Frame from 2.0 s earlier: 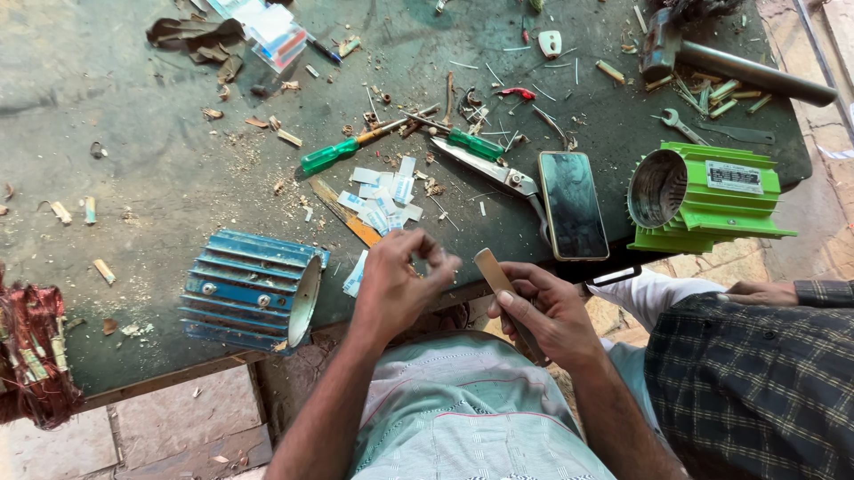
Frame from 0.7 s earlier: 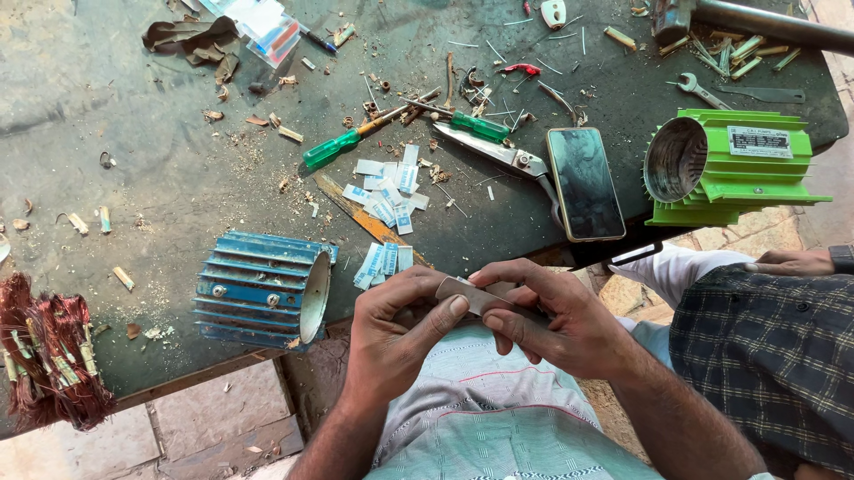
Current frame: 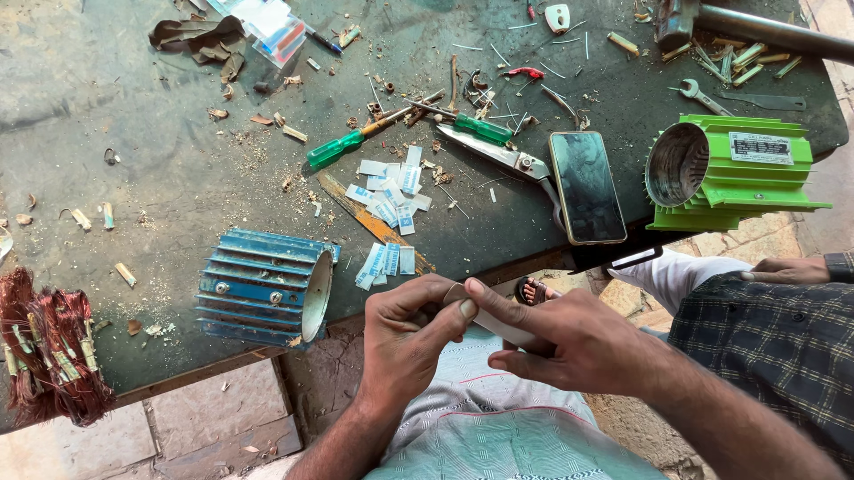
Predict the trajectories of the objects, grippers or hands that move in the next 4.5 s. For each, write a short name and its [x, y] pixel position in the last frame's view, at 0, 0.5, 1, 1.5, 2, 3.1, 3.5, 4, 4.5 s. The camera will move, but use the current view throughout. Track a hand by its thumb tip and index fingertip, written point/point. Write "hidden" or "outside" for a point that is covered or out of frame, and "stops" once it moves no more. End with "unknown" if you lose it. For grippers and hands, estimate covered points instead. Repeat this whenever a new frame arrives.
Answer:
flat steel strip: [499, 321] [495, 318] [513, 287] [531, 278] [532, 309] [544, 314] [506, 286] [465, 314] [525, 286]
white and blue insulation paper piece: [466, 304] [462, 311] [465, 307] [466, 320] [470, 326] [471, 333] [460, 336] [461, 336] [441, 322]
left hand: [467, 308]/[473, 300] [470, 333]/[473, 312] [458, 316]/[452, 301] [459, 325]/[455, 309] [470, 339]/[465, 321] [468, 341]/[460, 331] [451, 328]/[446, 326] [458, 339]/[454, 332] [424, 310]/[429, 312]
right hand: [497, 370]/[474, 278] [506, 348]/[489, 271] [493, 304]/[473, 305] [485, 323]/[477, 313] [482, 329]/[484, 322] [487, 334]/[489, 328] [499, 299]/[490, 294] [475, 326]/[462, 326] [535, 289]/[516, 309]

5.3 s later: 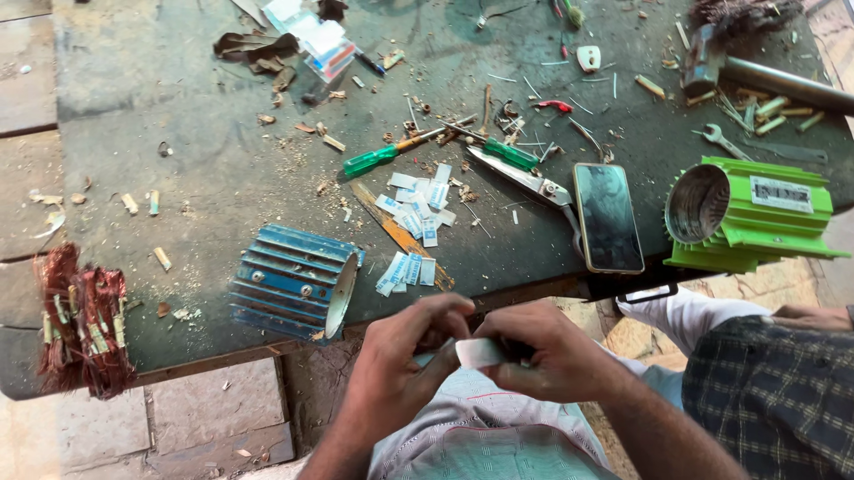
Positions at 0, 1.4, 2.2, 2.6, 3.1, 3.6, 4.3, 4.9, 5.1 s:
flat steel strip: [507, 351] [527, 344] [467, 226] [498, 279] [493, 299] [485, 298] [468, 318] [472, 327] [470, 332]
white and blue insulation paper piece: [476, 352] [449, 344] [386, 265] [382, 264] [374, 264] stops
white and blue insulation paper piece: hidden hidden hidden [397, 262] [395, 271] [414, 282] [441, 305] [441, 311] [440, 314]
left hand: [466, 345]/[464, 303] [459, 362]/[443, 374] [394, 274]/[371, 259] [396, 266]/[387, 268] [405, 281]/[406, 276] [427, 290]/[431, 279] [440, 332]/[445, 317] stops
right hand: [488, 370]/[490, 353] [530, 314]/[488, 301] [456, 233]/[457, 203] [483, 271]/[481, 247] [483, 287]/[473, 257] [487, 311]/[467, 273] [472, 341]/[451, 297] [469, 348]/[449, 300] [481, 370]/[438, 296]

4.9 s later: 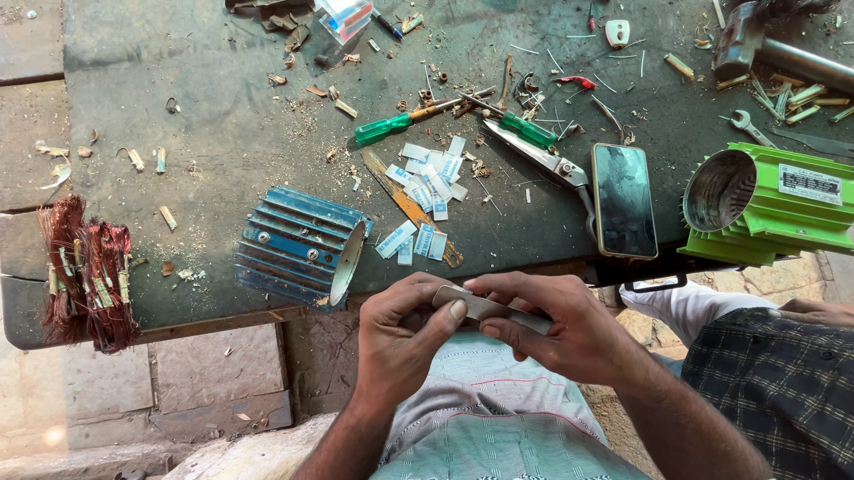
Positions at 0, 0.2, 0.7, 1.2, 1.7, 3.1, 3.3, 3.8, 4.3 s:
flat steel strip: [491, 309] [489, 314] [490, 323] [495, 327] [493, 333] [552, 309] [551, 321] [518, 280] [476, 292]
white and blue insulation paper piece: [460, 292] [458, 294] [461, 308] [461, 312] [463, 339] [480, 327] [480, 328] [473, 332] [471, 320]
left hand: [456, 309]/[464, 296] [452, 310]/[461, 299] [461, 318]/[465, 312] [462, 319]/[467, 311] [467, 329]/[474, 324] [478, 340]/[471, 324] [475, 337]/[475, 328] [459, 316]/[464, 317] [462, 315]/[459, 306]
right hand: [487, 331]/[470, 281] [498, 353]/[458, 277] [508, 356]/[466, 284] [514, 370]/[464, 283] [509, 368]/[473, 298] [493, 330]/[496, 324] [492, 333]/[497, 327] [539, 302]/[507, 289] [488, 309]/[474, 304]

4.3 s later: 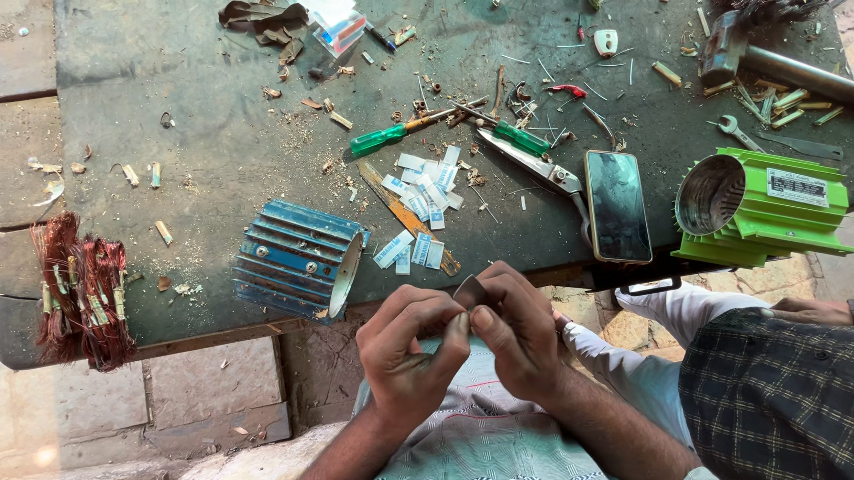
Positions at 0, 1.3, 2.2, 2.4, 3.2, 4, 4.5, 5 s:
flat steel strip: [472, 296] [511, 316] [497, 305] [498, 339] [505, 299] [500, 299] [495, 308] [500, 325]
white and blue insulation paper piece: [468, 324] [484, 315] [472, 284] [468, 309] [468, 283] [477, 281] [475, 288] [467, 298]
left hand: [459, 318]/[456, 310] [465, 323]/[472, 287] [472, 296]/[468, 309] [476, 329]/[463, 344] [473, 299]/[470, 271] [478, 305]/[478, 292] [470, 308]/[478, 301] [470, 311]/[472, 306]
right hand: [485, 312]/[471, 307] [484, 337]/[500, 329] [489, 314]/[478, 254] [489, 327]/[457, 295] [496, 300]/[496, 252] [506, 315]/[486, 277] [505, 323]/[485, 288] [518, 364]/[470, 279]

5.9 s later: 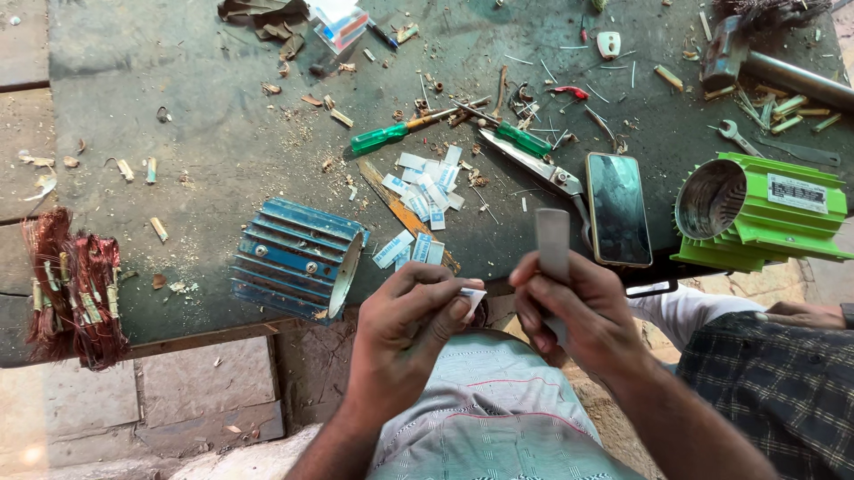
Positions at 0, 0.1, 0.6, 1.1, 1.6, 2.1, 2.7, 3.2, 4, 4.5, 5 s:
flat steel strip: [555, 273] [538, 265] [546, 284] [550, 304] [489, 290] [471, 294] [520, 268] [509, 266] [485, 297] [542, 301] [531, 287]
white and blue insulation paper piece: [471, 301] [480, 297] [488, 316] [495, 326] [484, 318] [473, 327] [454, 289] [459, 263] [456, 276] [436, 275] [394, 255]
left hand: [465, 307]/[470, 286] [471, 306]/[470, 284] [483, 323]/[477, 307] [490, 333]/[485, 321] [471, 316]/[468, 310] [462, 310]/[465, 310] [450, 282]/[452, 257] [469, 296]/[459, 294] [460, 289]/[453, 308] [440, 284]/[448, 300] [417, 258]/[391, 245]
right hand: [539, 283]/[516, 279] [523, 287]/[502, 284] [508, 319]/[497, 309] [504, 329]/[509, 325] [495, 301]/[478, 298] [486, 304]/[474, 312] [485, 287]/[482, 287] [479, 283]/[479, 288] [473, 301]/[461, 249] [548, 257]/[506, 240] [530, 265]/[501, 241]

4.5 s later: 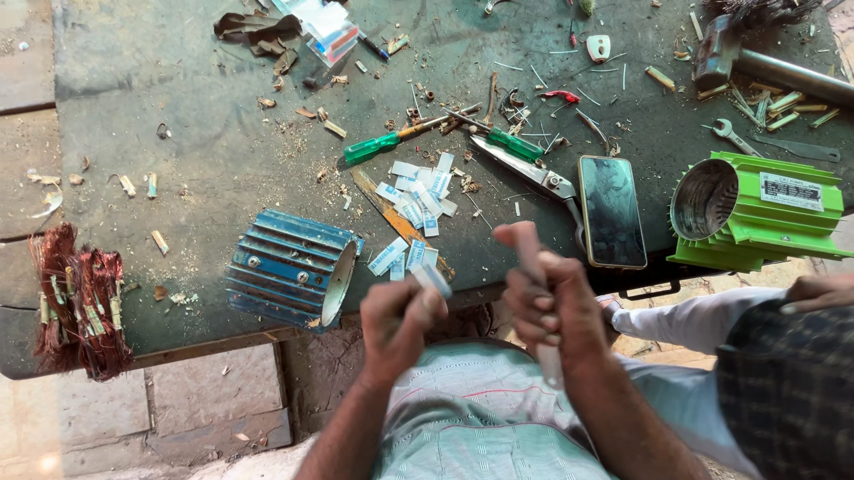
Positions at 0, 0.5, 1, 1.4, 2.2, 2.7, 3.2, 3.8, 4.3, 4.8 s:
flat steel strip: [539, 304] [528, 290] [518, 295] [482, 293] [470, 296] [467, 302] [471, 310] [471, 324] [522, 259] [517, 268]
white and blue insulation paper piece: [431, 279] [392, 258] [388, 256] stops
white and blue insulation paper piece: [416, 255] [416, 255] [404, 254] [402, 268] [414, 267] [419, 275] [417, 284] [404, 326] [414, 293] [437, 292]
left hand: [435, 287]/[444, 303] [415, 261]/[390, 248] [425, 259]/[409, 262] [433, 287]/[433, 256] [440, 299]/[444, 289] [440, 300]/[444, 290] [442, 304]/[447, 296] [442, 309]/[450, 307] [439, 292]/[441, 280] [456, 308]/[452, 295]
right hand: [543, 260]/[503, 243] [527, 268]/[498, 244] [505, 267]/[482, 241] [484, 300]/[466, 268] [473, 311]/[456, 271] [473, 317]/[453, 268] [483, 331]/[450, 268] [475, 366]/[446, 279] [505, 273]/[479, 270] [478, 299]/[474, 295]

